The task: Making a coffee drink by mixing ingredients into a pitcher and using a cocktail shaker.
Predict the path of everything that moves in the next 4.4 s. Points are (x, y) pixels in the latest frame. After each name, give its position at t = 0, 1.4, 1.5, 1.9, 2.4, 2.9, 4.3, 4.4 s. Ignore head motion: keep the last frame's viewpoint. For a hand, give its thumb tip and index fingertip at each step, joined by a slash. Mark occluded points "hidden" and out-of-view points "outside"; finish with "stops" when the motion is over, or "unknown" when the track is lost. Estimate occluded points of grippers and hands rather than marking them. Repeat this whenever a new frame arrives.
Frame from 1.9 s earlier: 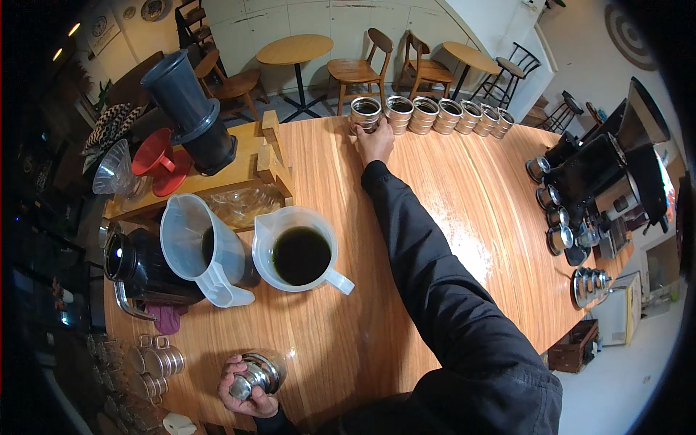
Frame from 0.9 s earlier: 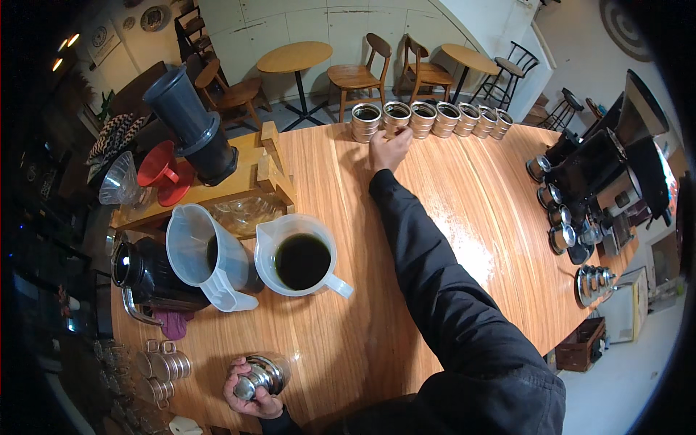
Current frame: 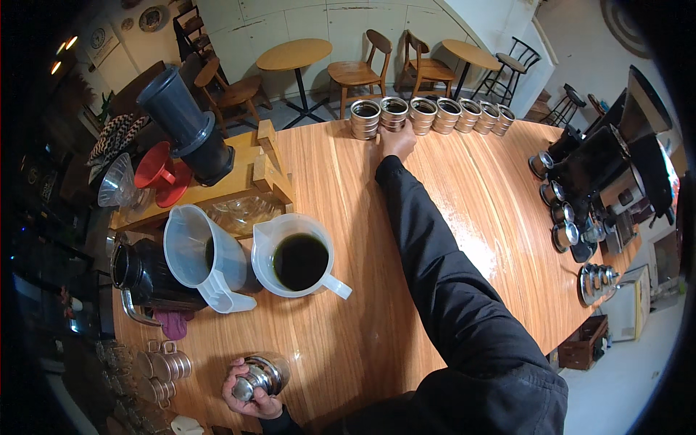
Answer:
steel cocktail shaker lid: (252, 381) (252, 381) (251, 382) (254, 380) (259, 376) (266, 367) outside outside
steel cocktail shaker body: (276, 371) (277, 368) (276, 369) (278, 370) (273, 380) (286, 373) outside outside
left hand: (260, 393)/(230, 374) (260, 394)/(229, 375) (260, 394)/(228, 377) (262, 394)/(232, 375) (275, 378)/(251, 358) (238, 416)/(210, 385) outside outside
right hand: (384, 123)/(401, 120) (358, 131)/(376, 135) (357, 131)/(375, 135) (359, 136)/(376, 139) (388, 298)/(392, 294) (280, 397)/(260, 356) outside/(309, 430) outside/(314, 431)

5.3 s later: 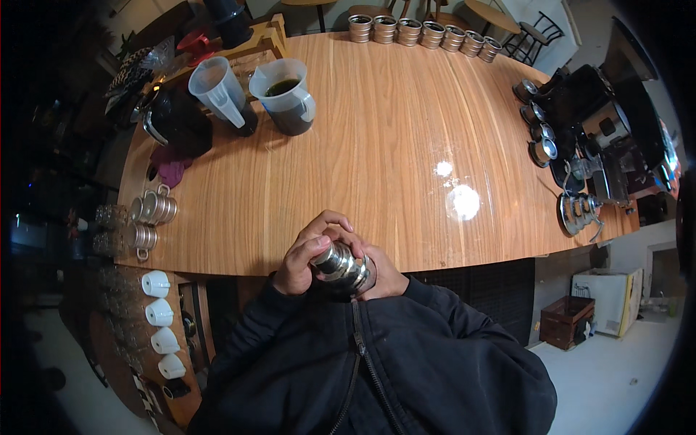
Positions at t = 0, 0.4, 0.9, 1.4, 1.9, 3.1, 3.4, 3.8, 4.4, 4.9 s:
steel cocktail shaker lid: (333, 262) (336, 254) (347, 275) (353, 333) (299, 292) (207, 244) (207, 238) (223, 234) (231, 252) (226, 264)
steel cocktail shaker body: (357, 276) (373, 258) (396, 277) (408, 307) (362, 288) (302, 197) stops
wide translucent measuring pitcher: (284, 96) (284, 96) (284, 96) (284, 96) (284, 96) (295, 101) (366, 139) (477, 208) (412, 177) (367, 179)
left hand: (324, 241)/(350, 231) (305, 232)/(317, 180) (357, 324)/(394, 258) (384, 344)/(401, 315) (306, 308)/(321, 269) (201, 235)/(207, 226) (202, 228)/(210, 219) (218, 223)/(227, 215) (222, 240)/(231, 231) (217, 256)/(225, 247)
right hand: (354, 299)/(336, 250) (366, 288)/(346, 235) (389, 307)/(346, 267) (397, 335)/(354, 305) (376, 319)/(329, 271) (344, 90)/(335, 114) (431, 134)/(418, 145) (520, 215)/(517, 224) (467, 162)/(460, 171) (423, 142)/(434, 166)

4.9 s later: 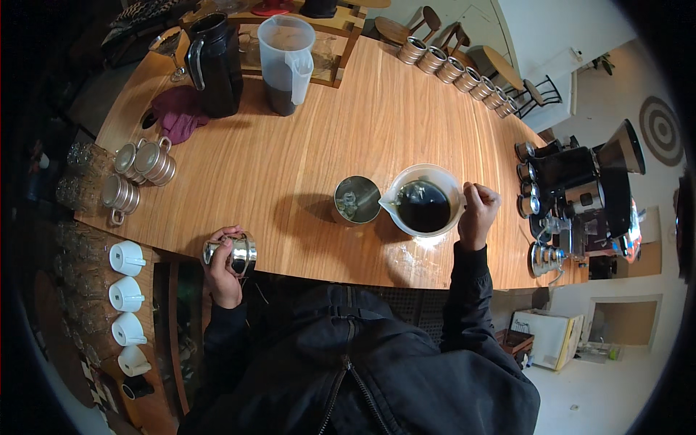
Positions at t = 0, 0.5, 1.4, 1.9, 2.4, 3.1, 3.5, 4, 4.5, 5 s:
steel cocktail shaker lid: (232, 252) (236, 251) (233, 247) (231, 245) (232, 244) (233, 243) (234, 244) (236, 245) (231, 248) (246, 224)
wide translucent measuring pitcher: (424, 201) (429, 198) (436, 192) (449, 188) (458, 189) (466, 186) (472, 183) (467, 180) (445, 171) (396, 118)
right hand: (468, 182)/(470, 204) (473, 175)/(477, 198) (485, 163)/(493, 188) (499, 158)/(507, 185) (506, 158)/(514, 184) (514, 156)/(511, 168) (522, 152)/(525, 174) (510, 156)/(507, 168) (474, 181)/(474, 178) (433, 126)/(420, 137)

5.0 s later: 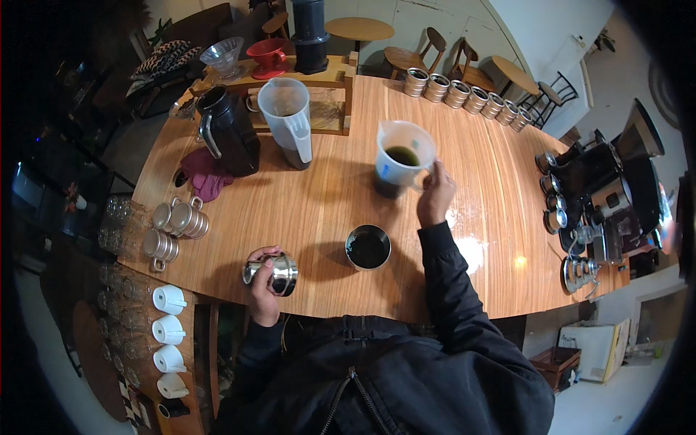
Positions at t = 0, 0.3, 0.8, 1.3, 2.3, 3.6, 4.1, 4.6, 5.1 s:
steel cocktail shaker lid: (272, 273) (325, 253) (349, 241) (360, 237) (358, 242) (355, 245) (356, 240) (356, 243) (357, 246)
wide translucent measuring pitcher: (402, 159) (365, 137) (343, 126) stops
left hand: (268, 262)/(273, 249) (329, 243)/(330, 229) (363, 236)/(360, 223) (377, 230)/(371, 221) (373, 267)/(350, 223) (376, 262)/(367, 227) (375, 259)/(363, 225) (369, 268)/(357, 230) (380, 259)/(366, 232)
right hand: (440, 160)/(429, 173) (397, 134)/(386, 150) (364, 128)/(350, 142) (388, 224)/(378, 213) (381, 259)/(370, 227) (355, 274)/(370, 216) (404, 231)/(406, 173) (304, 242)/(298, 199) (346, 208)/(326, 184)

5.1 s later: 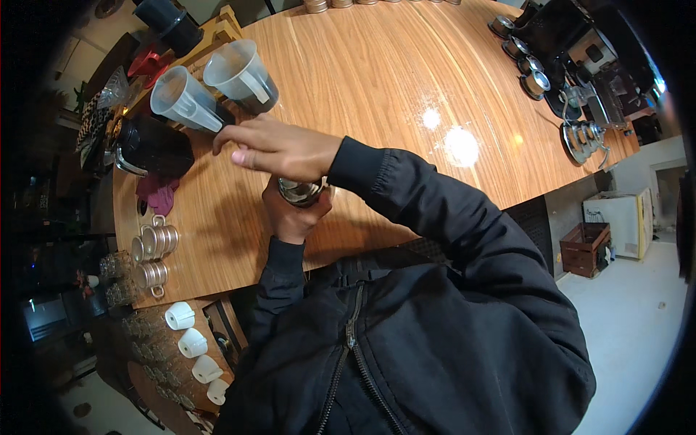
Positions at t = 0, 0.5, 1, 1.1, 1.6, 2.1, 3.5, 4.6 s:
steel cocktail shaker lid: (300, 188) (307, 176) (330, 152) (336, 149) (368, 129) (360, 145) (427, 137) (431, 143)
steel cocktail shaker body: (315, 198) (315, 200) (321, 174) (329, 172) (351, 192) (334, 195) (415, 157) (415, 199)
empty ribbed metal mug: (160, 240) (160, 240) (160, 240) (160, 240) (160, 240) (158, 242) (324, 193) (322, 184)
left hand: (330, 190)/(304, 169) (299, 209)/(296, 169) (233, 236)/(257, 196) (223, 242)/(249, 204) (218, 229)/(222, 226) (177, 238)/(156, 243) (336, 215)/(307, 195) (318, 207)/(292, 181)
right hand: (235, 163)/(223, 147) (307, 232)/(305, 147) (326, 184)/(320, 132) (327, 175)/(327, 126) (357, 178)/(368, 117) (327, 201)/(383, 120) (408, 176)/(432, 114) (434, 183)/(409, 136)

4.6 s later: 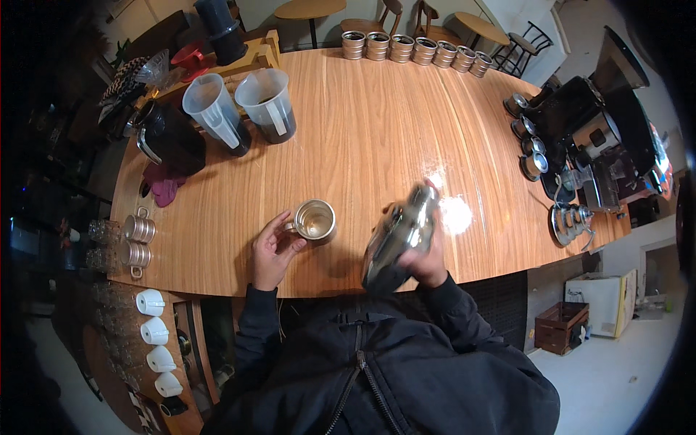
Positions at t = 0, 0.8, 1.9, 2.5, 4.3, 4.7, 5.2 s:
steel cocktail shaker lid: (418, 209) (429, 211) (406, 239) (434, 225) (389, 227) (397, 210) (375, 227)
steel cocktail shaker body: (391, 256) (391, 247) (382, 250) (409, 240) (380, 244) (388, 255) (365, 241)
left hand: (305, 242)/(289, 212) (291, 231)/(295, 218) (282, 234)/(285, 224) (280, 232)/(280, 222) (293, 226)/(295, 218) (294, 229)/(295, 222) (291, 233)/(291, 226)
right hand: (412, 245)/(400, 198) (401, 244)/(428, 204) (383, 263)/(428, 213) (408, 250)/(439, 199) (406, 242)/(398, 202) (409, 236)/(397, 203) (374, 243)/(409, 193)

